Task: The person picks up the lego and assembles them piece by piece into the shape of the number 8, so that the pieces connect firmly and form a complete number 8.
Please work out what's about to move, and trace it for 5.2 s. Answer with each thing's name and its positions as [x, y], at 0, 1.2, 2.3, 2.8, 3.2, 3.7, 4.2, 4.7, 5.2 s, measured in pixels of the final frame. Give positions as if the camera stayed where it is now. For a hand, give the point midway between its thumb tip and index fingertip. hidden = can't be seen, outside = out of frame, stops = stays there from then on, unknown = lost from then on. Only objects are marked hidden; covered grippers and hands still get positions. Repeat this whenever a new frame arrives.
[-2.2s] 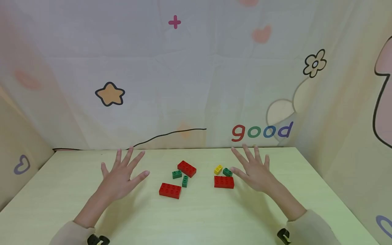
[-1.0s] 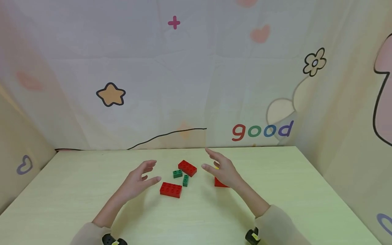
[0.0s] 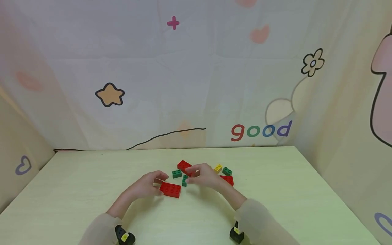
large red lego brick: [170, 190] [171, 191] [182, 197] [190, 199] stops
small green lego brick: [184, 180] [184, 181] [194, 183] [197, 192] [198, 195] stops
left hand: [171, 181] [169, 186] [180, 193] [186, 195] stops
right hand: [188, 172] [186, 176] [195, 178] [198, 186] stops

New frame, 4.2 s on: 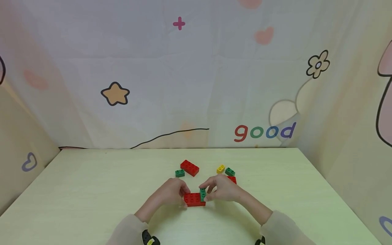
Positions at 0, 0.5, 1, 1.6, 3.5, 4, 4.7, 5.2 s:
small green lego brick: [180, 174] [180, 174] [180, 174] [180, 174] [180, 174] [181, 175] [179, 176] [180, 183]
left hand: [191, 195] [192, 194] [191, 194] [192, 194] [180, 171] [185, 173] [185, 172] [185, 178]

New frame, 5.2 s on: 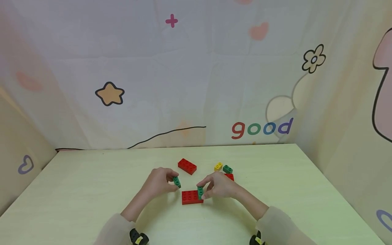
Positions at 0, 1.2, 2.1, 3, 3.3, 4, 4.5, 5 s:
small green lego brick: [177, 182] [184, 193] [184, 194] stops
large red lego brick: [230, 177] [230, 177] [230, 177] [230, 177] [230, 177] [230, 177] [219, 180] [218, 180]
left hand: [182, 177] [189, 187] stops

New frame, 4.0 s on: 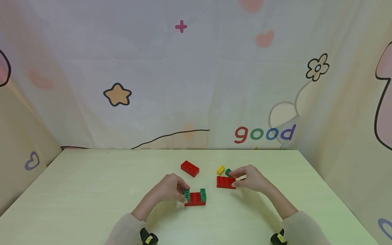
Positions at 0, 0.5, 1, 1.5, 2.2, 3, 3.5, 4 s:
large red lego brick: [226, 182] [226, 182] [225, 182] [223, 180] [203, 187] [196, 190] stops
right hand: [230, 175] [231, 176] [230, 178] [227, 177] [209, 182] [202, 184] stops

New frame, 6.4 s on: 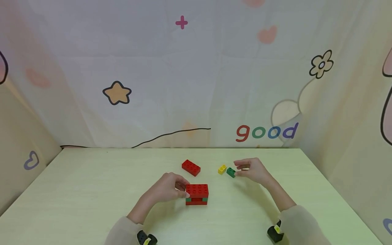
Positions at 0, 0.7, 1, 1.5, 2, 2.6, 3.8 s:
small green lego brick: [231, 172] [231, 172] [231, 173] [231, 174] [231, 175] [221, 177] [190, 186]
right hand: [234, 165] [230, 168] [231, 168] [230, 170] [229, 170] [221, 173] [191, 181]

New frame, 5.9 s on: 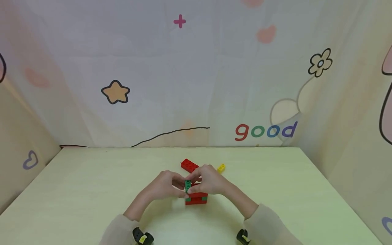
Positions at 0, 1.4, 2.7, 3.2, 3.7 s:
right hand: [189, 182] [221, 163] [221, 164] [220, 162] [216, 167]

